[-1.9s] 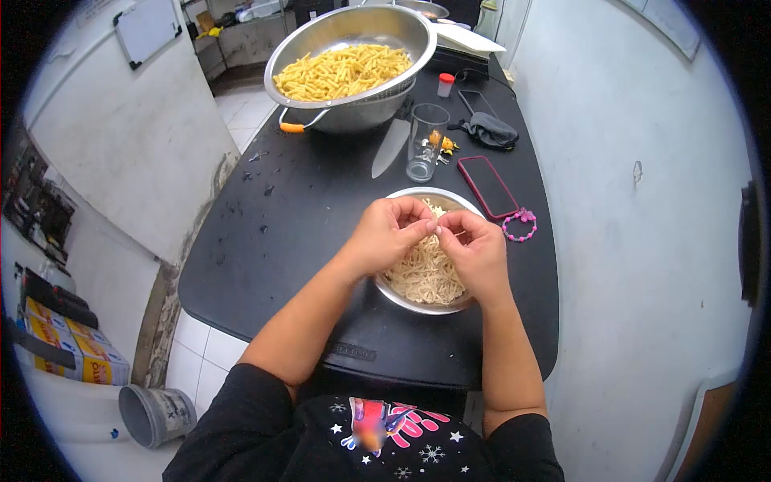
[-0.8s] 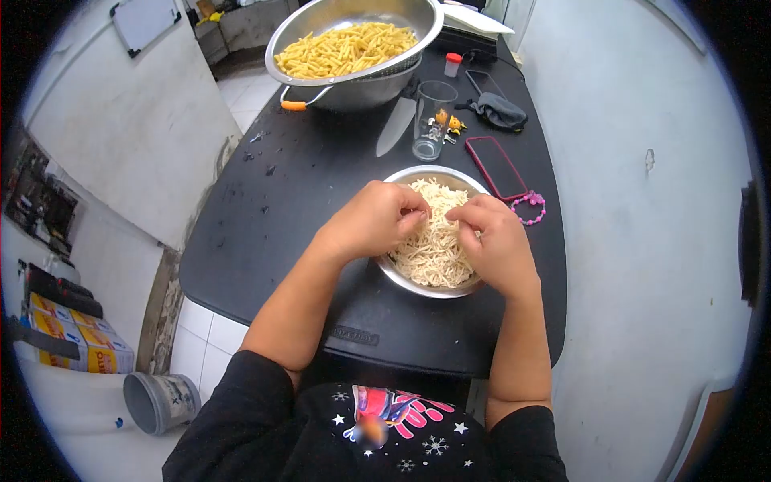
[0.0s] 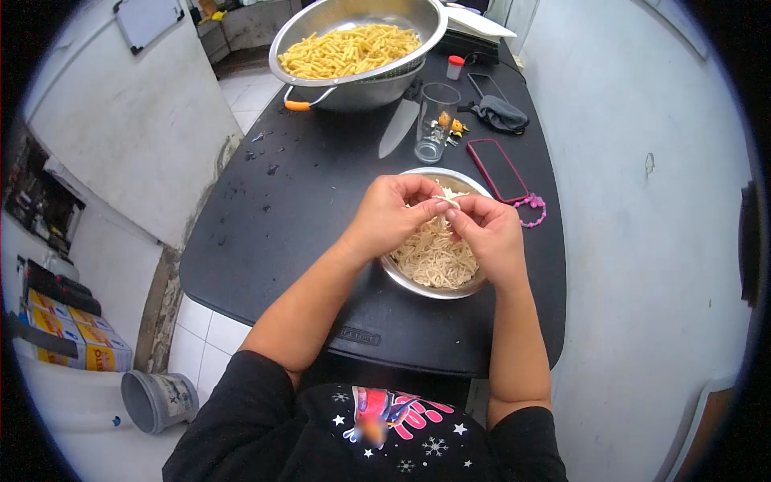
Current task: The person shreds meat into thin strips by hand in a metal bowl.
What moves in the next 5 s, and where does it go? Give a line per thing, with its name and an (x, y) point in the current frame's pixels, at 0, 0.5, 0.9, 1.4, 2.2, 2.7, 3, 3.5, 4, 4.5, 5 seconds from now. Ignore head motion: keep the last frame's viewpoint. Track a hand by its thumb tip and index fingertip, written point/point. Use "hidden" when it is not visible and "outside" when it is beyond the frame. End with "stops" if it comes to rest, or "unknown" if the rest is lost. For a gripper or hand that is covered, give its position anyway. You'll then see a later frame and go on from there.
shredded pale meat: (440, 229) (439, 234) (438, 235) (440, 238) (444, 236) (442, 238) (442, 237) (448, 239) (442, 239) (421, 223) (441, 228)
left hand: (447, 206)/(442, 203) (447, 207)/(443, 202) (446, 208)/(445, 206) (441, 210)/(443, 208) (449, 211)/(446, 209) (445, 216)/(443, 214) (430, 200)/(427, 199) (455, 216)/(452, 222) (447, 221)/(442, 222) (408, 195)/(418, 194) (442, 211)/(443, 202)
right hand: (448, 210)/(445, 209) (449, 216)/(447, 209) (441, 217)/(441, 201) (449, 216)/(454, 210) (460, 213)/(460, 210) (459, 218)/(461, 214) (476, 217)/(475, 214) (459, 218)/(461, 216) (463, 223)/(457, 215) (425, 244)/(413, 242) (452, 218)/(453, 211)

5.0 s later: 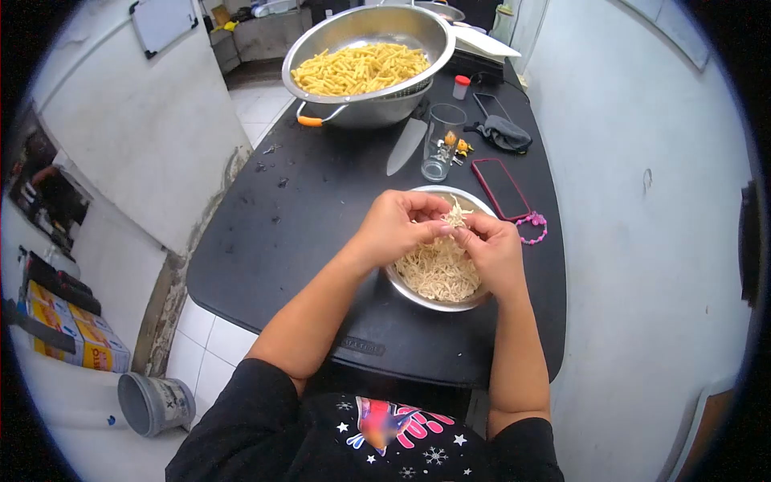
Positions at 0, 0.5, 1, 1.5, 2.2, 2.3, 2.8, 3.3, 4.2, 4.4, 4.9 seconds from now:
left hand: (447, 227)/(448, 218) (447, 224)/(443, 218) (451, 227)/(445, 226) (450, 222)/(443, 224) (455, 225)/(448, 229) (453, 220)/(445, 226) (445, 239)/(447, 228) (445, 236)/(440, 228) (426, 244)/(430, 233) (422, 242)/(424, 228) (434, 238)/(436, 226)
right hand: (457, 234)/(457, 227) (464, 225)/(463, 226) (472, 218)/(474, 223) (462, 227)/(464, 223) (485, 220)/(484, 215) (464, 233)/(466, 224) (480, 247)/(473, 233) (478, 229)/(477, 219) (484, 242)/(473, 216) (480, 238)/(472, 221) (482, 242)/(477, 229)

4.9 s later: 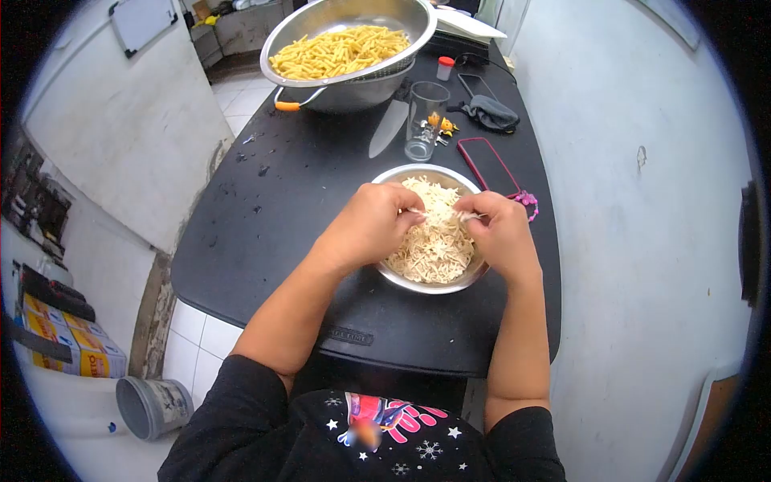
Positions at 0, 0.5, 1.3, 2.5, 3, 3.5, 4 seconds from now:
shredded pale meat: (436, 230) (435, 223) (427, 223) (438, 221) (427, 219) stops
small metal bowl: (429, 229) (429, 229) (425, 218) (443, 222) (437, 220) stops
left hand: (418, 219)/(420, 206) (416, 217)/(417, 208) (402, 219)/(413, 210) (405, 203)/(411, 194) (408, 202)/(404, 189) (426, 198)/(422, 195) (433, 189)/(429, 193)
right hand: (470, 222)/(463, 208) (457, 223)/(452, 212) (460, 222)/(452, 222) (492, 203)/(484, 193) (445, 197)/(442, 183) (444, 196)/(447, 195) (436, 200)/(437, 191)

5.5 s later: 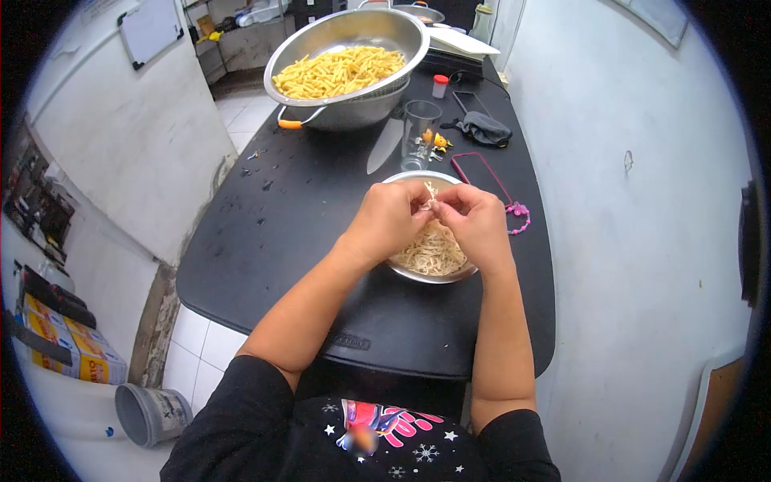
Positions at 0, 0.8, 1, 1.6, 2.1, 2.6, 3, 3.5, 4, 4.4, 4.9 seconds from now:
left hand: (429, 212)/(424, 199) (434, 207)/(430, 207) (433, 208)/(431, 209) (445, 205)/(439, 193) (432, 203)/(430, 205) (433, 200)/(433, 201) (432, 202)/(430, 203) (435, 197)/(432, 199) (414, 223)/(420, 204) (422, 212)/(420, 202) (402, 199)/(415, 192)
right hand: (436, 208)/(437, 199) (459, 201)/(459, 196) (441, 208)/(439, 203) (445, 197)/(443, 195) (450, 200)/(449, 194) (451, 199)/(449, 196) (443, 195)/(445, 196) (446, 196)/(445, 198) (448, 233)/(451, 214) (450, 213)/(445, 197) (447, 250)/(421, 233)

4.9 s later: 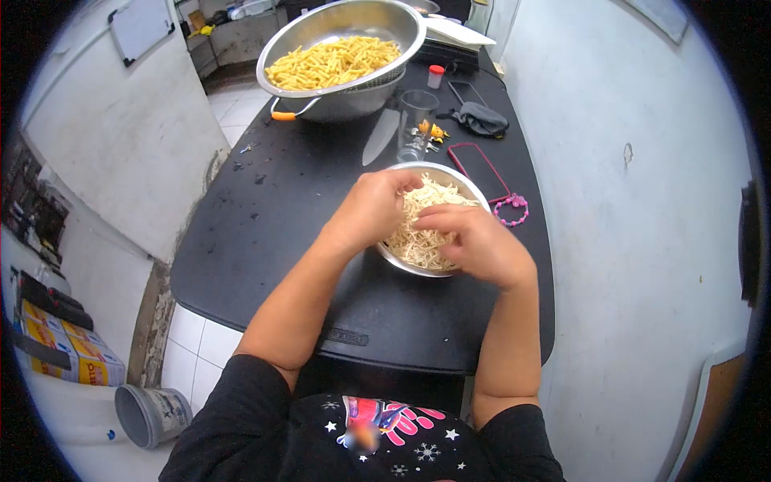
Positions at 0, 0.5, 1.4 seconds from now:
left hand: (400, 191)/(413, 183) (396, 204)/(401, 192) (430, 198)/(430, 195)
right hand: (447, 243)/(420, 226) (451, 234)/(429, 220) (446, 199)/(446, 192)

